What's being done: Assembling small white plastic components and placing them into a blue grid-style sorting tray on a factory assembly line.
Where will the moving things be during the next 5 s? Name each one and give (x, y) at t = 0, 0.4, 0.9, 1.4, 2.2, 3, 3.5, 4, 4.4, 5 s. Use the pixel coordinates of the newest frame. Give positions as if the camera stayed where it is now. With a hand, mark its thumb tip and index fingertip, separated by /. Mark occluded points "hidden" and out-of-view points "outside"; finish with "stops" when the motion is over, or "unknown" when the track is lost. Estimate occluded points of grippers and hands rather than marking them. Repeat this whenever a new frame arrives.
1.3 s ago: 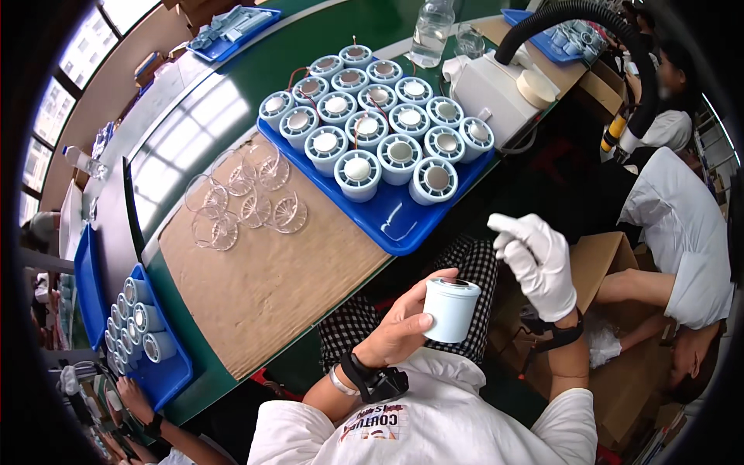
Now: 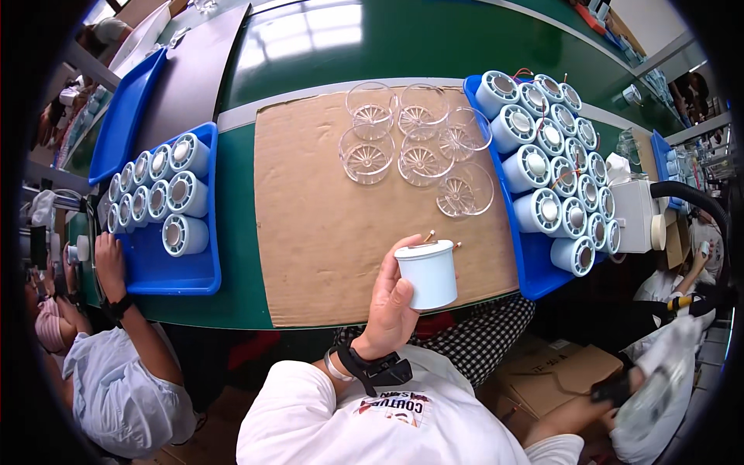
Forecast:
light blue cylindrical housing with wires: (427, 274) (431, 263) (437, 274) (424, 283) (475, 330) (475, 339) (475, 344) (470, 325) (556, 344) (622, 308)
clear water bottle with white cap: (653, 384) (574, 390) (659, 139) (626, 139) stops
clear round plastic cover: (464, 192) (464, 192) (464, 192) (464, 192) (464, 192) (464, 192) (464, 192) (464, 192) (464, 192) (470, 214)
left hand: (399, 277)/(415, 234) (407, 264)/(429, 229) (411, 274)/(435, 240) (407, 281)/(433, 247) (453, 295)/(493, 312) (463, 321)/(466, 289) (461, 303)/(502, 319) (456, 300)/(494, 302) (514, 348)/(537, 299) (457, 230)/(470, 206)
right hand: (677, 343)/(685, 325) (623, 357)/(619, 340) (693, 128)/(700, 120) (663, 121)/(674, 116) (471, 373)/(468, 337) (470, 304)/(493, 258) (522, 298)/(556, 240) (487, 403)/(502, 359) (563, 344)/(593, 303) (637, 318)/(632, 300)

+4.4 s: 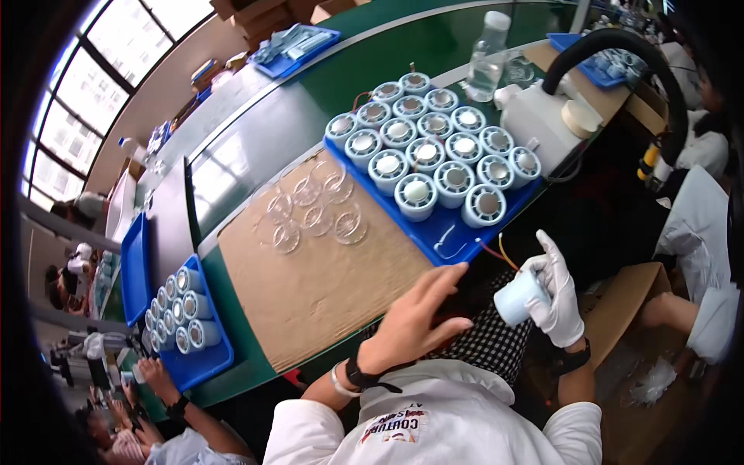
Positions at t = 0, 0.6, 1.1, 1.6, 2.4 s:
light blue cylindrical housing with wires: (520, 298) (601, 214) (594, 303) (586, 272) (545, 289)
clear round plastic cover: (350, 224) (346, 242) (598, 229) (532, 259) (475, 339)
left hand: (466, 324)/(460, 271) (342, 257)/(345, 235) (603, 204)/(605, 214) (530, 244)/(536, 240) (469, 335)/(488, 318)
right hand: (523, 294)/(539, 236) (623, 211)/(609, 198) (615, 300)/(605, 275) (610, 260)/(605, 242) (548, 270)/(568, 224)

